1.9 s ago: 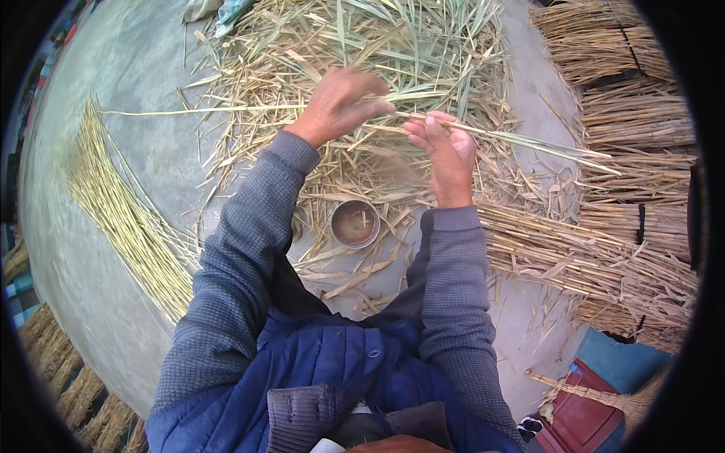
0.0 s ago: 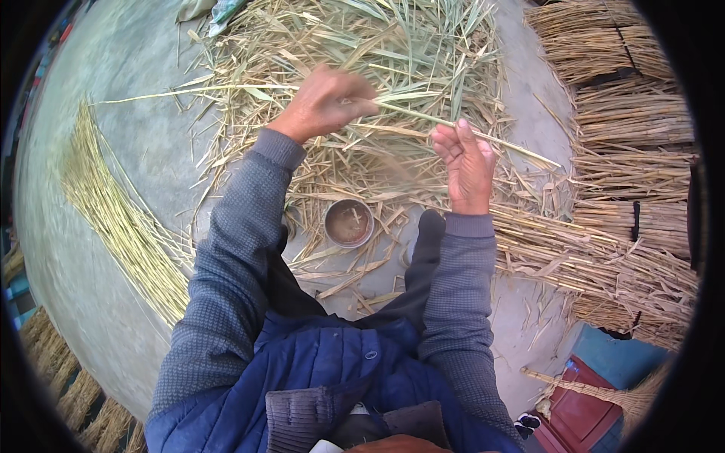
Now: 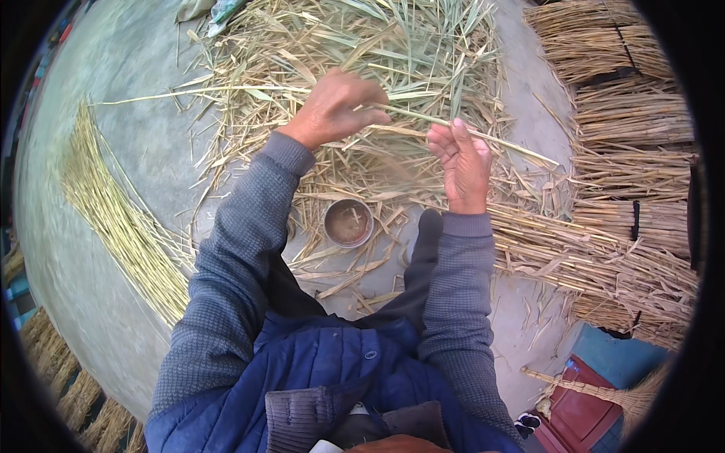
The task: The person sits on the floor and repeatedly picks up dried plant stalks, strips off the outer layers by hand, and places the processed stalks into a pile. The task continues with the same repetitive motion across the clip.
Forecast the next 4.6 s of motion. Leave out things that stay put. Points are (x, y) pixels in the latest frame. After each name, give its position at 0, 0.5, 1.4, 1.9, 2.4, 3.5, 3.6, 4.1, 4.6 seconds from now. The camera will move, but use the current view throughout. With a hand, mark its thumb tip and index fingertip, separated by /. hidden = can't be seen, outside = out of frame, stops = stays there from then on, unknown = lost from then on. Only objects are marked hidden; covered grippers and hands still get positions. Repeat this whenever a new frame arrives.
long yellow-green plant stalk: (334, 96) (354, 107) (317, 111) (321, 124) (306, 106) (261, 115) (209, 134) (119, 256) hidden
left hand: (387, 115)/(381, 100) (386, 86)/(380, 83) (391, 126)/(385, 119) (329, 54)/(322, 55) (386, 117)/(379, 112) (330, 129)/(320, 124) (292, 147)/(282, 146) (190, 336)/(182, 334) (219, 302)/(215, 298)
right hand: (459, 121)/(447, 123) (454, 119)/(448, 123) (462, 121)/(450, 123) (460, 130)/(448, 132) (464, 120)/(453, 116) (451, 96)/(462, 105) (436, 101)/(470, 99) (434, 123)/(446, 111) (480, 229)/(487, 226)

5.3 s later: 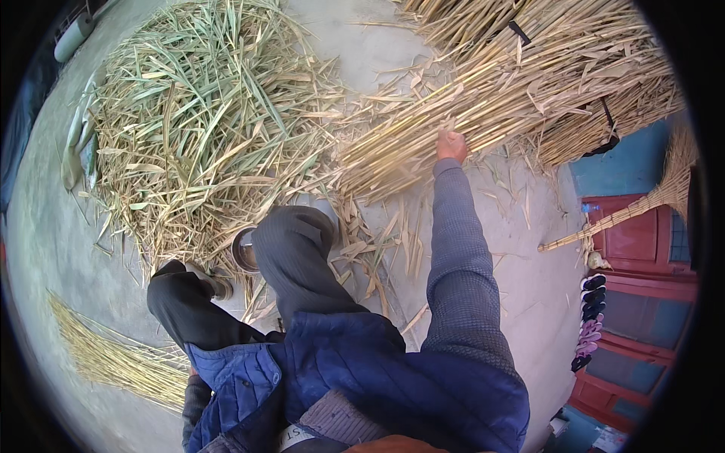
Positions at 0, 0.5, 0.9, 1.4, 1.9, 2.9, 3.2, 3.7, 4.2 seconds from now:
long tan plant stalk with leafy tip: hidden hidden hidden hidden (486, 112) (230, 96) (213, 98) (214, 99) (231, 103)
right hand: (439, 131)/(444, 137) (446, 132)/(450, 135) (457, 135)/(470, 138) (465, 114)/(476, 123) (457, 114)/(458, 121) (230, 85)/(235, 87) (228, 75)/(233, 77) (228, 77)/(238, 84) (237, 82)/(246, 89)

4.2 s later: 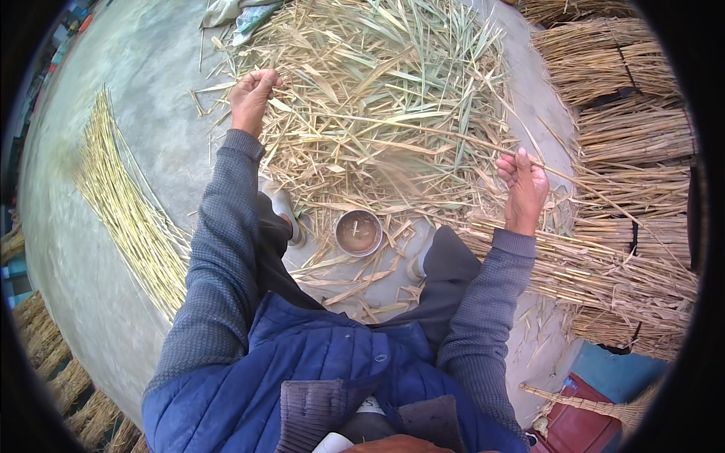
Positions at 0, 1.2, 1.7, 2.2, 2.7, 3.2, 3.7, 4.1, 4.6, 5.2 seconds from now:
long tan plant stalk with leafy tip: (498, 149) (484, 157) (486, 155) (496, 163) (496, 154) (474, 150) (474, 161) (460, 151) (457, 150) (470, 148)
left hand: (273, 71)/(273, 76) (362, 126)/(351, 119) (376, 135)/(374, 134) (382, 116)/(379, 114) (357, 133)/(351, 120) (411, 144)/(406, 136) (350, 85)/(343, 84) (374, 133)/(370, 127) (338, 107)/(329, 100) (349, 135)/(345, 122)
right hand: (522, 147)/(514, 152) (462, 145)/(456, 145) (462, 144)/(456, 143) (440, 147)/(435, 149) (475, 143)/(470, 142) (445, 135)/(437, 141) (454, 147)/(446, 154) (458, 140)/(450, 149) (462, 142)/(454, 150) (472, 141)/(466, 143)

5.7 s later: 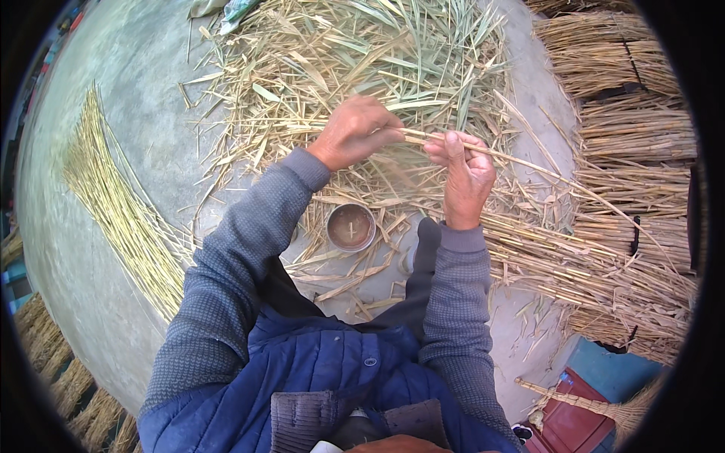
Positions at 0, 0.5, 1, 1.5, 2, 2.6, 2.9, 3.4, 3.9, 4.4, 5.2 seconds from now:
long tan plant stalk with leafy tip: (455, 143) (450, 140) (448, 136) (451, 142) (436, 133) (422, 139) (415, 132) (411, 135) (414, 127) stops
left hand: (397, 137)/(395, 128) (343, 97)/(330, 83) (361, 110)/(358, 111) (385, 132)/(382, 117) (377, 142)/(374, 125) (340, 80)/(328, 70) (365, 131)/(362, 125) (359, 105)/(358, 101) (386, 132)/(384, 113) (391, 125)/(391, 108) (364, 93)/(355, 75)

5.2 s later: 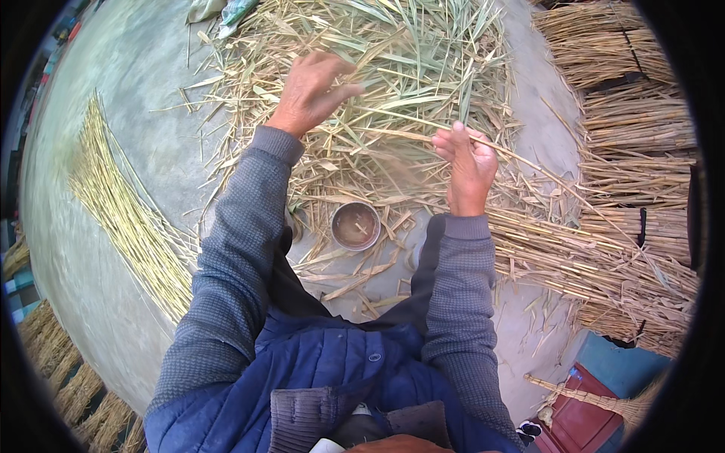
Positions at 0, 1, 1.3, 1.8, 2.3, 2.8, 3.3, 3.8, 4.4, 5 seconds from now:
long tan plant stalk with leafy tip: (417, 120) (403, 119) (406, 120) (402, 114) (405, 118) (403, 114) (399, 116) stops
left hand: (361, 91)/(352, 73) (390, 127)/(388, 114) (380, 89)/(378, 84) (370, 120)/(368, 108) (336, 66)/(330, 59) (343, 105)/(336, 98) (390, 109)/(386, 104) (391, 124)/(387, 115) (408, 126)/(405, 120) (382, 106)/(374, 93)
right hand: (460, 123)/(454, 127) (445, 122)/(439, 121) (441, 120)/(435, 123) (449, 119)/(445, 122) (455, 124)/(452, 124) (471, 123)/(466, 122) (439, 122)/(437, 119) (448, 123)/(444, 121) (446, 122)/(436, 124) (452, 122)/(443, 122)

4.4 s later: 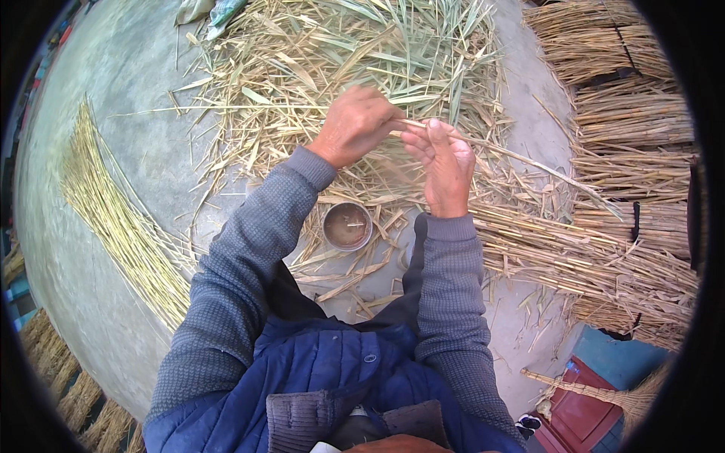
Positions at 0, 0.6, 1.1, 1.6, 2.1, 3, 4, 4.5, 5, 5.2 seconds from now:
long tan plant stalk with leafy tip: (387, 118) (385, 118) (379, 114) (403, 134) (392, 137) (388, 116) (377, 124) (363, 125) (242, 108) (182, 117)
left hand: (398, 126)/(395, 120) (372, 106)/(364, 93) (358, 118)/(350, 109) (413, 139)/(406, 132) (373, 80)/(367, 76) (382, 121)/(374, 117) (364, 102)/(353, 86) (379, 129)/(374, 123) (355, 126)/(347, 124) (288, 125)/(283, 123)
right hand: (436, 122)/(427, 123) (443, 121)/(434, 121) (470, 129)/(460, 128) (462, 133)/(458, 132) (462, 135)/(461, 129) (491, 139)/(485, 132) (483, 142)/(480, 137) (446, 132)/(448, 128) (468, 154)/(469, 151) (450, 148)/(450, 144)

